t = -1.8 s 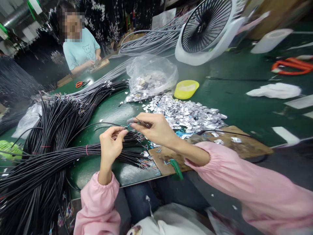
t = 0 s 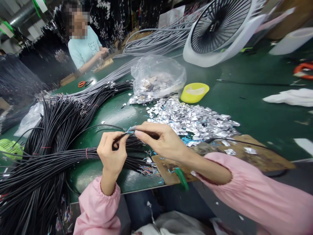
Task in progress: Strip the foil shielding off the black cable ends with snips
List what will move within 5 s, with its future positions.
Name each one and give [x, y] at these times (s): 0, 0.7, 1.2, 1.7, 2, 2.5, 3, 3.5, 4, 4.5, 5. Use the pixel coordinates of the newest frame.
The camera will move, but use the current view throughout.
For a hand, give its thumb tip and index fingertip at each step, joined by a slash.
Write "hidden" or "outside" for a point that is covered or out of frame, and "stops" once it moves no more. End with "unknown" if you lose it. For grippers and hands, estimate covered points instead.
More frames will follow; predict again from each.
small dark snips: [147, 134] [150, 129] [144, 124] [140, 128] [143, 132] [150, 122] [142, 127] [160, 113] [142, 125] [135, 129] [137, 132]
left hand: [124, 135]/[125, 137] [128, 134]/[130, 140] [129, 133]/[130, 136] [128, 133]/[131, 143] [128, 134]/[131, 141] [126, 132]/[129, 136] [127, 134]/[132, 141] [128, 134]/[128, 136] [129, 134]/[129, 137] [121, 129]/[125, 135] [124, 130]/[126, 137]
right hand: [134, 132]/[128, 133] [133, 129]/[136, 130] [132, 131]/[135, 131] [145, 125]/[136, 124] [140, 131]/[135, 134] [142, 117]/[143, 123] [135, 129]/[137, 132] [146, 112]/[146, 114] [132, 120]/[138, 128] [128, 131]/[129, 125] [128, 130]/[130, 130]

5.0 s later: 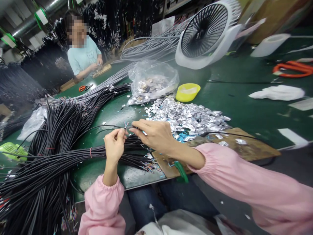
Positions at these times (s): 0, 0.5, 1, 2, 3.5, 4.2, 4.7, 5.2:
small dark snips: [138, 129] [144, 123] [143, 123] [146, 129] [145, 130] [146, 128] [148, 127] [143, 124]
left hand: [126, 127]/[128, 135] [130, 130]/[131, 140] [127, 130]/[129, 131] [126, 132]/[128, 128] [126, 132]/[127, 132] [127, 131]/[126, 141] [132, 132]/[132, 136] [131, 132]/[132, 135]
right hand: [130, 128]/[131, 128] [131, 125]/[133, 131] [135, 127]/[139, 132] [134, 128]/[127, 132] [133, 128]/[128, 132] [133, 127]/[132, 130] [133, 128]/[136, 131] [130, 130]/[137, 132]

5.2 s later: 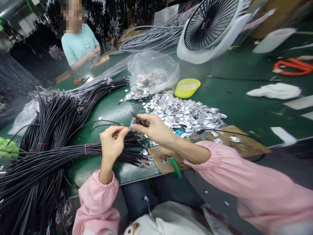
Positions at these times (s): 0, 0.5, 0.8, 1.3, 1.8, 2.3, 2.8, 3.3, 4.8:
small dark snips: [139, 119] [138, 121] [141, 116] [145, 121] [146, 116] [145, 123] [146, 125] [149, 123] [142, 125]
left hand: [127, 128]/[128, 131] [125, 126]/[126, 133] [127, 125]/[124, 138] [128, 126]/[126, 137] [130, 127]/[128, 137] [129, 129]/[129, 133] [128, 129]/[124, 133] [131, 130]/[127, 134] [129, 125]/[126, 135]
right hand: [126, 126]/[134, 128] [128, 129]/[131, 128] [144, 116]/[137, 117] [130, 125]/[131, 121] [130, 121]/[128, 123] [137, 124]/[130, 123] [132, 125]/[127, 118] [135, 126]/[129, 118] [131, 125]/[126, 115]

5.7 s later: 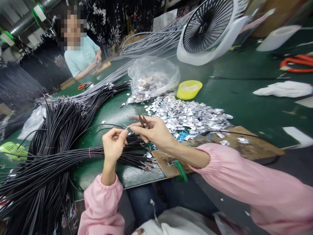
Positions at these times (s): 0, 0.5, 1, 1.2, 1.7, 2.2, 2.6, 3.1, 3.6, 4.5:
small dark snips: [144, 123] [145, 127] [154, 117] [151, 115] [141, 122] [153, 115] [147, 124] [150, 125] [150, 126] [151, 129]
black cable: [117, 136] [118, 136] [124, 138] [126, 141] hidden hidden hidden hidden hidden hidden
black cable: hidden hidden hidden hidden [121, 142] [122, 133] [124, 129] [128, 133] [127, 135] [125, 135]
left hand: [130, 129]/[127, 134] [132, 129]/[126, 136] [134, 132]/[133, 135] [132, 139]/[131, 138] [124, 142]/[126, 145] [124, 132]/[126, 130] [128, 126]/[131, 125] [132, 130]/[132, 126] [131, 129]/[132, 129] [129, 129]/[130, 130]
right hand: [129, 127]/[127, 120] [130, 129]/[127, 116] [143, 118]/[136, 113] [142, 118]/[135, 111] [137, 125]/[129, 121] [143, 114]/[135, 111] [136, 124]/[131, 125] [138, 126]/[138, 131] [141, 126]/[135, 125] [138, 128]/[133, 128]

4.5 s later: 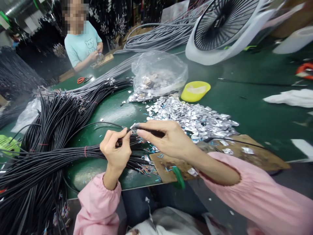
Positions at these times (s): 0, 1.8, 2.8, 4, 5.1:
small dark snips: [152, 133] [147, 121] [144, 125] [150, 132] [148, 122]
black cable: [123, 137] [130, 139] [119, 136] [119, 139] [122, 138]
left hand: [128, 131]/[129, 132] [131, 139]/[135, 149] [127, 134]/[129, 137] [123, 135]/[127, 130] [129, 134]/[129, 137]
right hand: [137, 131]/[132, 130] [134, 126]/[133, 125] [129, 130]/[130, 131] [134, 130]/[129, 135] [131, 129]/[136, 130]

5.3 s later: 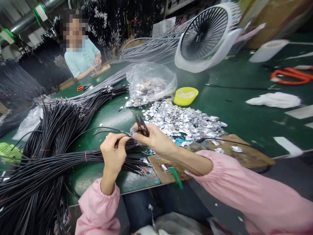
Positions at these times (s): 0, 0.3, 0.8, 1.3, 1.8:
small dark snips: [142, 126] [139, 127] [152, 116] [138, 128] [146, 125]
right hand: [128, 134]/[133, 135] [132, 131]/[135, 132] [137, 122]/[139, 124] [127, 132]/[133, 133] [127, 131]/[133, 126]

